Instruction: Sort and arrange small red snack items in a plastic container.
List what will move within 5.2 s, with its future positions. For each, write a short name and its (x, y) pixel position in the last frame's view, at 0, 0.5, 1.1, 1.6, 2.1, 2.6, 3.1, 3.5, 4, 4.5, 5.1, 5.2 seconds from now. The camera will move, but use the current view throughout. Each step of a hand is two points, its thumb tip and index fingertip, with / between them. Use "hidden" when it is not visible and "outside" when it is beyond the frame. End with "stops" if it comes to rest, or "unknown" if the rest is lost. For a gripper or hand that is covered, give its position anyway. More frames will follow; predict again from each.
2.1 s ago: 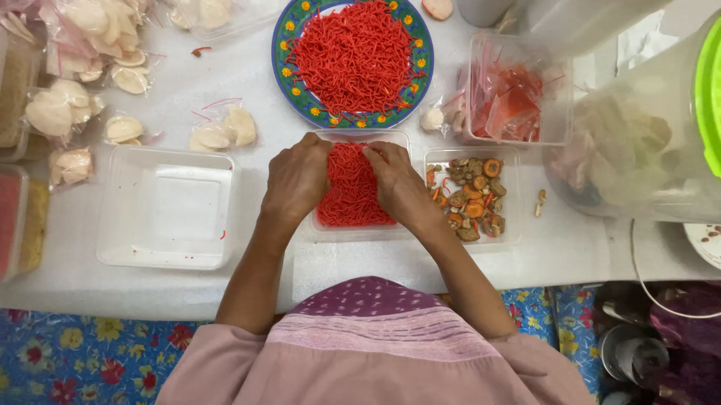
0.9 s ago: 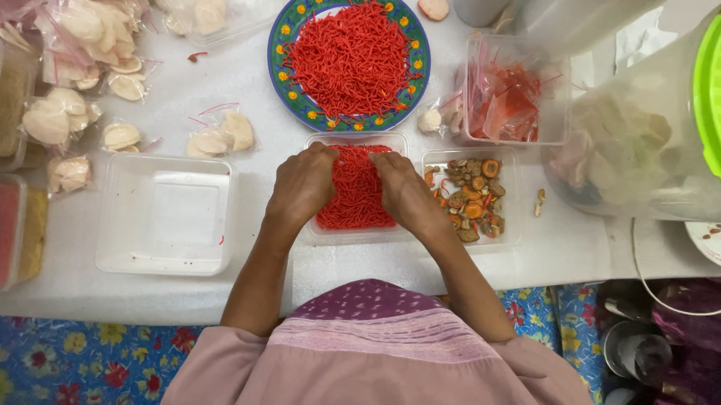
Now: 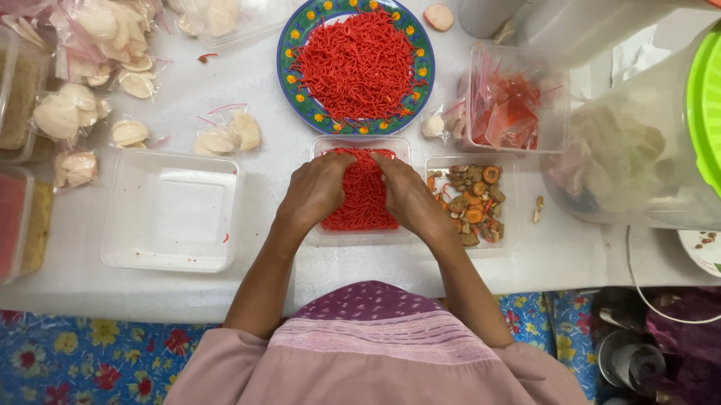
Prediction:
left hand: (329, 180)/(353, 167) (336, 189)/(351, 184) (346, 183)/(358, 178) (337, 191)/(352, 183) (341, 197)/(354, 189) (351, 210)/(357, 212) (344, 207)/(347, 208) (356, 218)/(356, 215) (351, 212)/(343, 212) (343, 197)/(337, 206) (341, 201)/(341, 205) (349, 207)/(349, 207)
right hand: (385, 176)/(369, 154) (393, 174)/(380, 153) (391, 172)/(376, 167) (387, 177)/(372, 170) (384, 194)/(374, 187) (384, 210)/(380, 203) (375, 218)/(370, 209) (377, 220)/(372, 212) (377, 222)/(373, 206) (382, 204)/(381, 196) (382, 203)/(373, 183) (377, 210)/(370, 185)

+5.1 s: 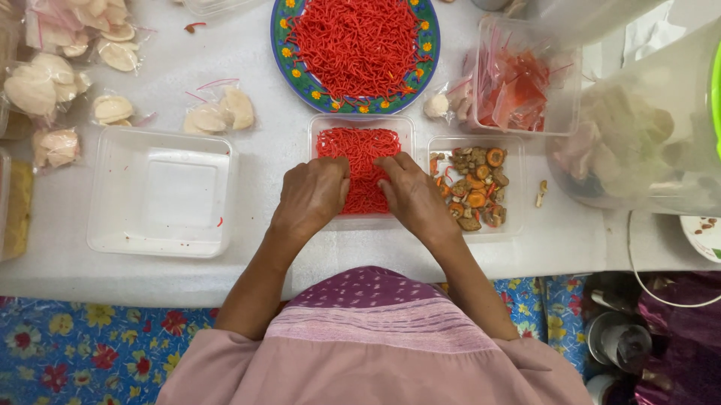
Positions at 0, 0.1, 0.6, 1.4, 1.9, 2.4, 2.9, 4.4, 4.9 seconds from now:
bunch of red snack sticks: (360, 171) (362, 171) (361, 171) (363, 171) (363, 171) (364, 171) (363, 170) (377, 171) (381, 171)
left hand: (341, 183)/(341, 187) (349, 190)/(349, 189) (344, 187)/(344, 186) (353, 185)/(350, 173) (348, 176)/(346, 170) (340, 168)/(350, 165) (337, 159)/(348, 151) (358, 162)/(377, 150) (360, 171)/(377, 166)
right hand: (384, 186)/(375, 165) (379, 193)/(372, 167) (378, 199)/(374, 176) (379, 200)/(375, 177) (383, 192)/(378, 168) (393, 168)/(378, 155) (394, 159)/(375, 146) (415, 155)/(394, 138) (418, 157)/(396, 141)

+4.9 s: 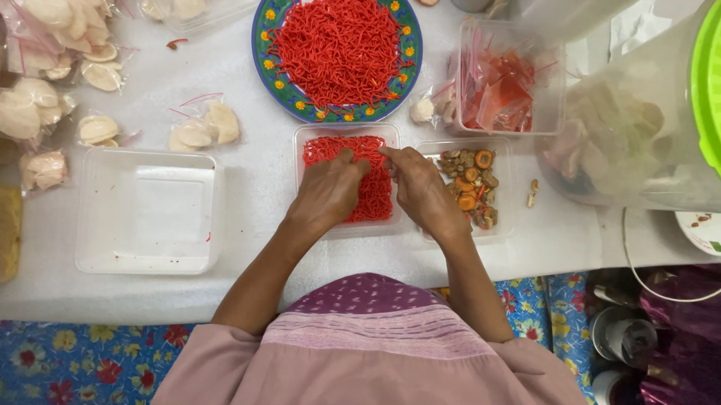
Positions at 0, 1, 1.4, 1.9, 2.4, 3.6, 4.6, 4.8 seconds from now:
bunch of red snack sticks: (365, 181) (359, 182) (352, 183) (348, 181) (346, 181) stops
left hand: (345, 182)/(362, 176) (341, 183)/(356, 178) (332, 191)/(346, 186) (326, 192)/(338, 190) (316, 198)/(327, 192) (301, 192)/(317, 175) (304, 168)/(331, 147) (312, 177)/(336, 155)
right hand: (401, 166)/(379, 152) (394, 172)/(376, 157) (372, 193)/(364, 177) (368, 184)/(361, 175) (368, 192)/(365, 178) (366, 187)/(358, 170) (352, 167)/(343, 154) (351, 167)/(342, 159)

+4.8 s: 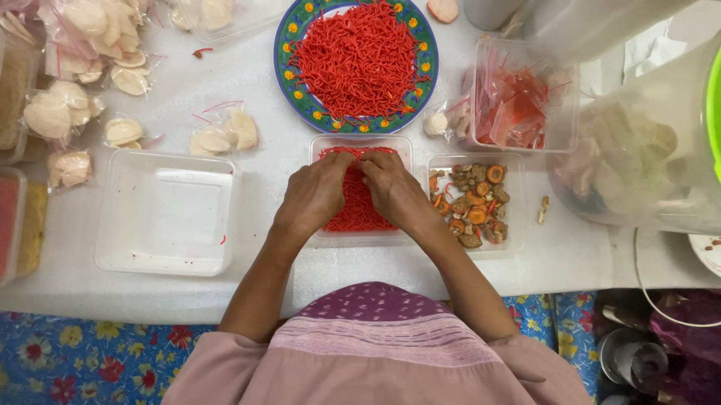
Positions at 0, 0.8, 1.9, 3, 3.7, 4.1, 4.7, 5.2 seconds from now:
bunch of red snack sticks: (356, 190) (356, 188) (361, 190) (364, 189) (359, 189) (363, 188) (375, 191) (368, 188)
left hand: (327, 184)/(352, 164) (319, 194)/(341, 170) (326, 186)/(353, 159) (337, 192)/(353, 180) (325, 181)/(337, 173) (332, 180)/(347, 177) (360, 181)/(377, 173) (347, 182)/(364, 174)
right hand: (366, 176)/(357, 168) (377, 189)/(366, 174) (380, 178)/(366, 165) (383, 180)/(366, 169) (387, 182)/(366, 168) (397, 176)/(377, 155) (409, 172)/(391, 154) (391, 173)/(371, 155)

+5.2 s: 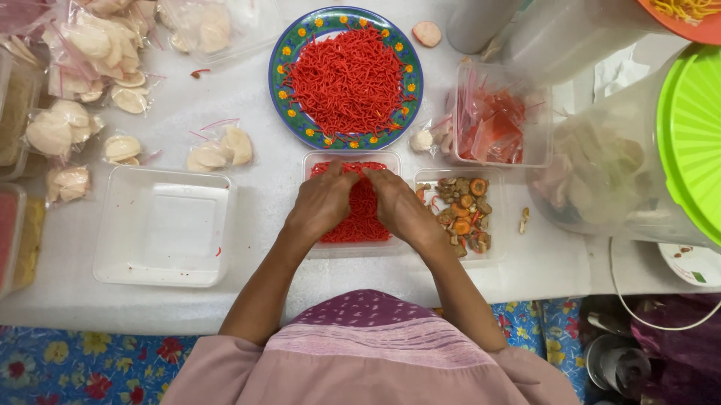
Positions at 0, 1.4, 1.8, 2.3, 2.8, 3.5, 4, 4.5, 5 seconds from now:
left hand: (339, 197)/(354, 189) (329, 185)/(340, 178) (321, 190)/(331, 185) (328, 187)/(340, 180) (332, 190)/(344, 175) (331, 203)/(337, 194) (336, 198)/(343, 190) (338, 220)/(341, 214) (336, 232)/(338, 227)
right hand: (380, 189)/(361, 172) (380, 182)/(356, 164) (383, 185)/(357, 165) (376, 185)/(358, 166) (363, 184)/(356, 165) (366, 200)/(360, 176) (366, 193)/(360, 179) (365, 220)/(360, 204) (364, 235)/(362, 212)

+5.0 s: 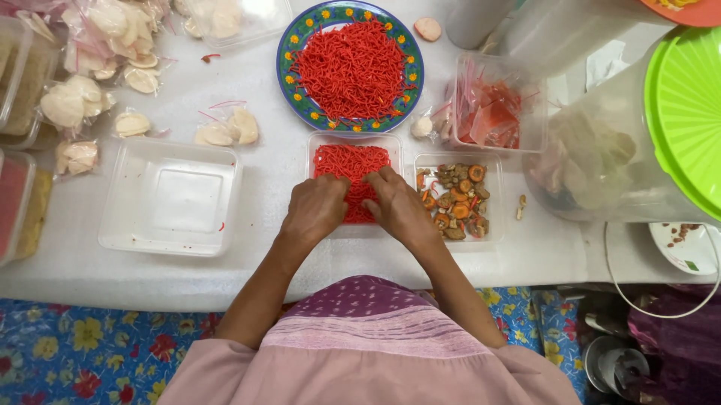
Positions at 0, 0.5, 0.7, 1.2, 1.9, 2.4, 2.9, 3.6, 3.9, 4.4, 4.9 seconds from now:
left hand: (341, 203)/(342, 199) (341, 201)/(344, 195) (343, 204)/(348, 197) (348, 203)/(350, 192) (342, 202)/(346, 199) (348, 202)/(352, 188) (338, 182)/(344, 179) (337, 199)/(344, 198) (335, 207)/(335, 205) (346, 196)/(347, 183) (328, 187)/(337, 188)
right hand: (367, 206)/(366, 183) (369, 203)/(364, 185) (368, 209)/(365, 192) (367, 206)/(364, 188) (368, 208)/(362, 193) (369, 203)/(366, 187) (374, 180)/(364, 174) (368, 205)/(363, 191) (368, 220)/(363, 189) (365, 207)/(362, 182) (363, 196)/(357, 185)

